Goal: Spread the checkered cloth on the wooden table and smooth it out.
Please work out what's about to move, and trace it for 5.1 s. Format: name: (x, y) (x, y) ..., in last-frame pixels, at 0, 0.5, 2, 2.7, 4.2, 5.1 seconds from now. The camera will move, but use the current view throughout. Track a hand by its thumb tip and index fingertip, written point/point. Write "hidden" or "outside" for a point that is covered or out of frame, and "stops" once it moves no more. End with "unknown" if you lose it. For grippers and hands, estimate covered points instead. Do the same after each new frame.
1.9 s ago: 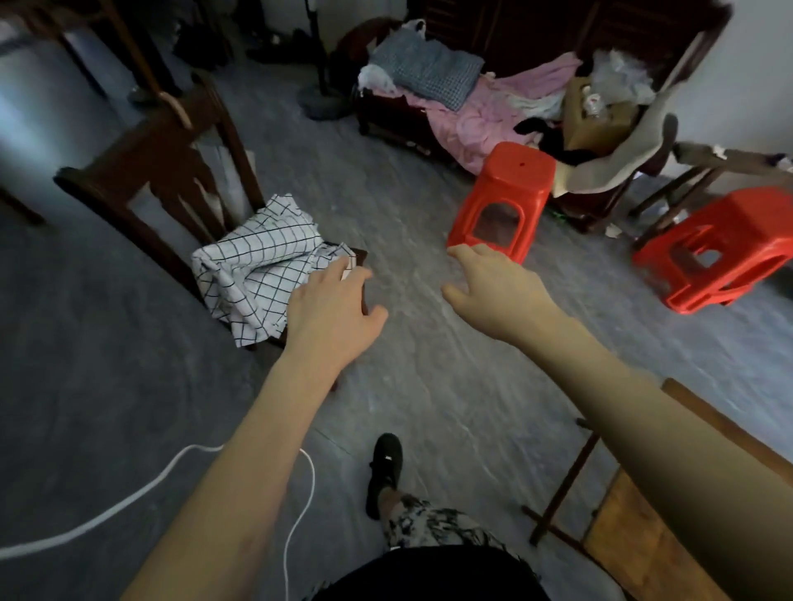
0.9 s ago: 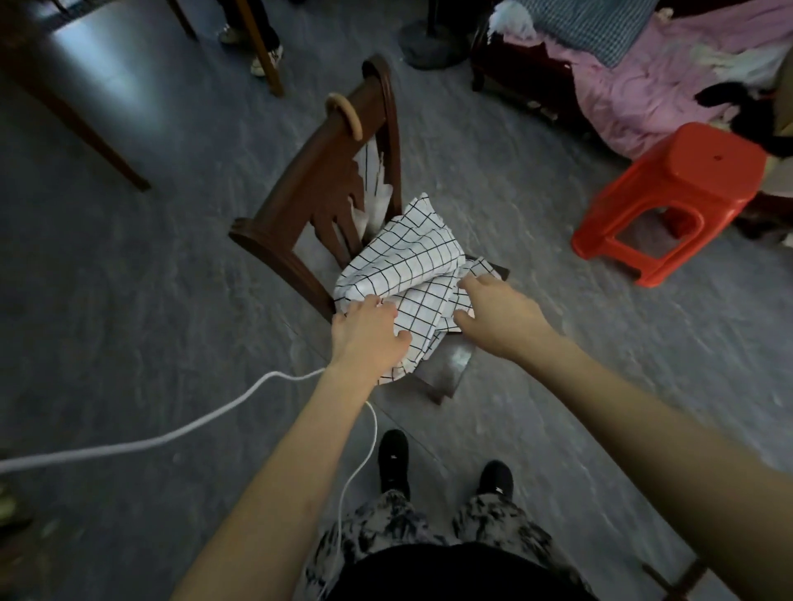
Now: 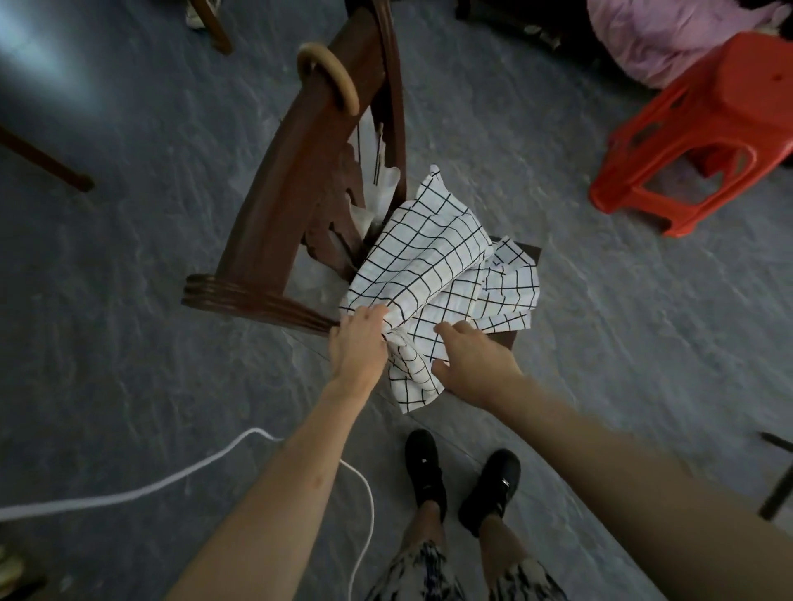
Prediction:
white checkered cloth: (436, 283) (507, 331) outside outside outside outside
left hand: (378, 337)/(385, 303) (551, 346)/(562, 333) unknown
right hand: (436, 355)/(440, 327) (540, 361)/(558, 333) unknown

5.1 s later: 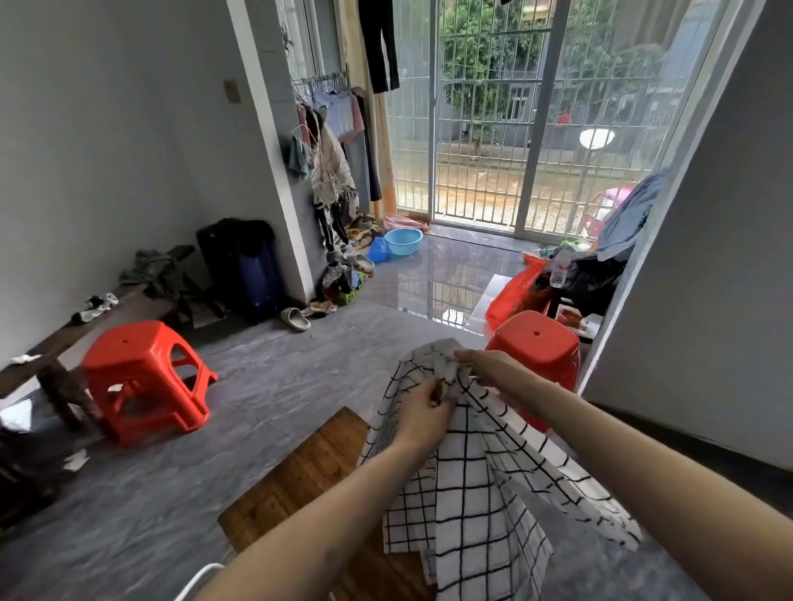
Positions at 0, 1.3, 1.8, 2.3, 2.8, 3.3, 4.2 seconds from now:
white checkered cloth: (477, 471) (458, 448) (473, 446) (426, 436) (410, 415) (404, 435) (410, 401)
left hand: (454, 392)/(455, 398) (356, 377)/(333, 385) (327, 379)/(304, 373) (289, 360)/(279, 347) (234, 318)/(234, 323) (211, 362)/(214, 363) (208, 302)/(246, 303)
right hand: (452, 353)/(450, 362) (514, 319)/(502, 306) (525, 336)/(538, 318) (564, 360)/(549, 342) (595, 327)/(566, 306) (591, 348)/(576, 335) (585, 301)/(593, 301)

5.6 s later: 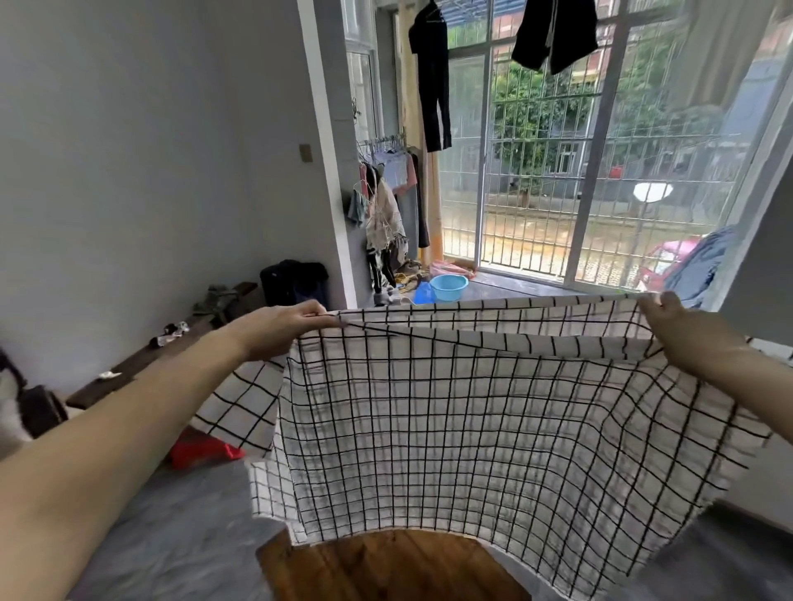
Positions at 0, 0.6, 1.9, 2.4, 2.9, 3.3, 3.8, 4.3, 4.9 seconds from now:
white checkered cloth: (483, 427) (498, 436) (487, 436) (479, 483) (462, 507) (453, 499) (446, 484) (425, 433) (409, 426)
left hand: (283, 329)/(345, 320) (298, 330)/(329, 340) (335, 500)/(336, 462) (466, 334)/(490, 357) (445, 365)/(449, 397) (441, 363)/(443, 386) (423, 356)/(416, 354) (399, 285)/(387, 274) (358, 315)/(389, 281)
right hand: (685, 332)/(644, 296) (687, 340)/(666, 310) (546, 326)/(552, 285) (492, 363)/(481, 312) (444, 400)/(435, 377) (437, 416)/(427, 383) (488, 467)/(475, 466) (525, 541)/(520, 529) (454, 427)/(460, 398)

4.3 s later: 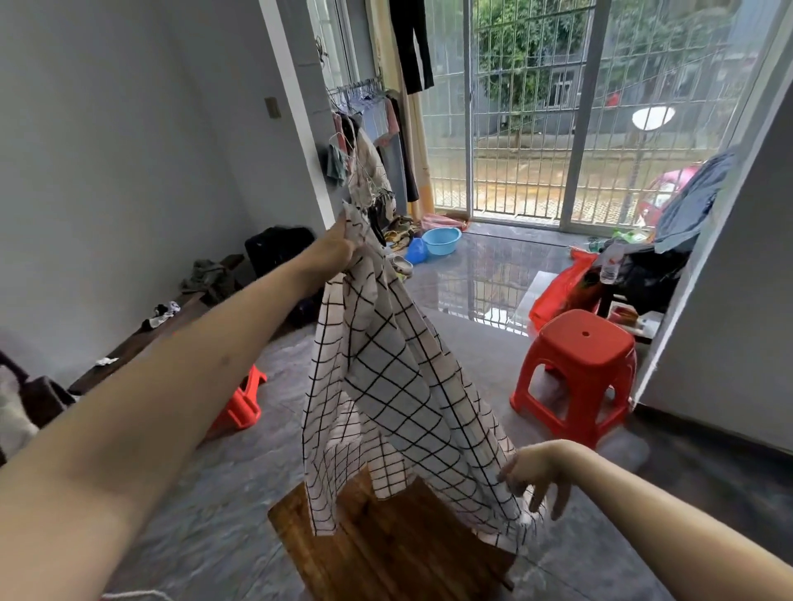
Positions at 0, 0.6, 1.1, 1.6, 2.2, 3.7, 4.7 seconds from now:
white checkered cloth: (403, 397) (386, 393) (364, 362) (348, 328) (324, 371) (312, 308) (276, 343)
left hand: (361, 245)/(350, 234) (317, 282)/(350, 242) (275, 193)/(282, 180) (233, 109)/(248, 95) (80, 201)/(85, 202) (140, 188)/(137, 183) (98, 323)/(79, 346)
right hand: (510, 489)/(507, 477) (434, 387)/(440, 357) (456, 402)/(446, 407) (460, 425)/(445, 443) (432, 368)/(427, 377) (392, 153)/(406, 164) (373, 241)/(394, 251)

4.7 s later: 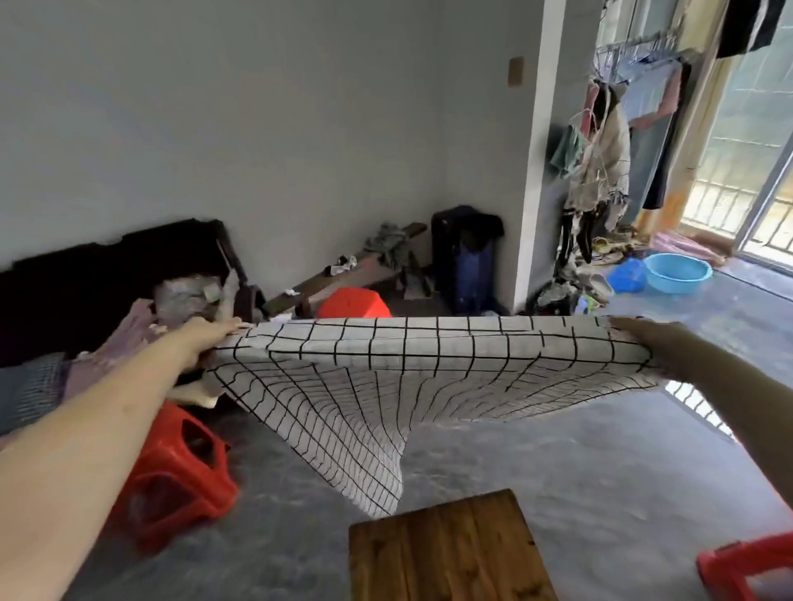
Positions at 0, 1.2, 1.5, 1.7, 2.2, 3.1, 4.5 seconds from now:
white checkered cloth: (415, 384) outside outside outside outside outside outside
left hand: (250, 324)/(233, 336) outside outside outside outside outside outside
right hand: (601, 328)/(628, 343) outside outside outside outside outside outside

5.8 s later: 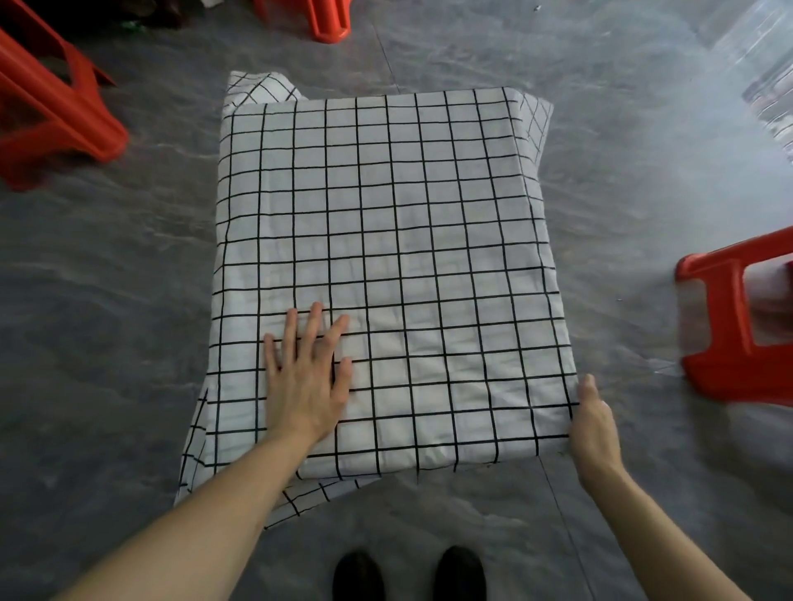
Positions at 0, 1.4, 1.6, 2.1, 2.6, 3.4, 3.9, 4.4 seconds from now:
white checkered cloth: (384, 285) (392, 292) (391, 285) (405, 277) (413, 267) (402, 298) stops
left hand: (344, 356)/(337, 317) (141, 413)/(145, 398) (139, 408)/(172, 393) (218, 467)/(235, 428) (248, 478)/(247, 459) (279, 316)/(300, 270) outside/(23, 178) unknown
right hand: (594, 375)/(559, 380) (283, 459)/(292, 370) (269, 444)/(289, 368) (319, 433)/(288, 363) (323, 428)/(297, 368) (319, 425)/(297, 361) (178, 175)/(209, 138) unknown

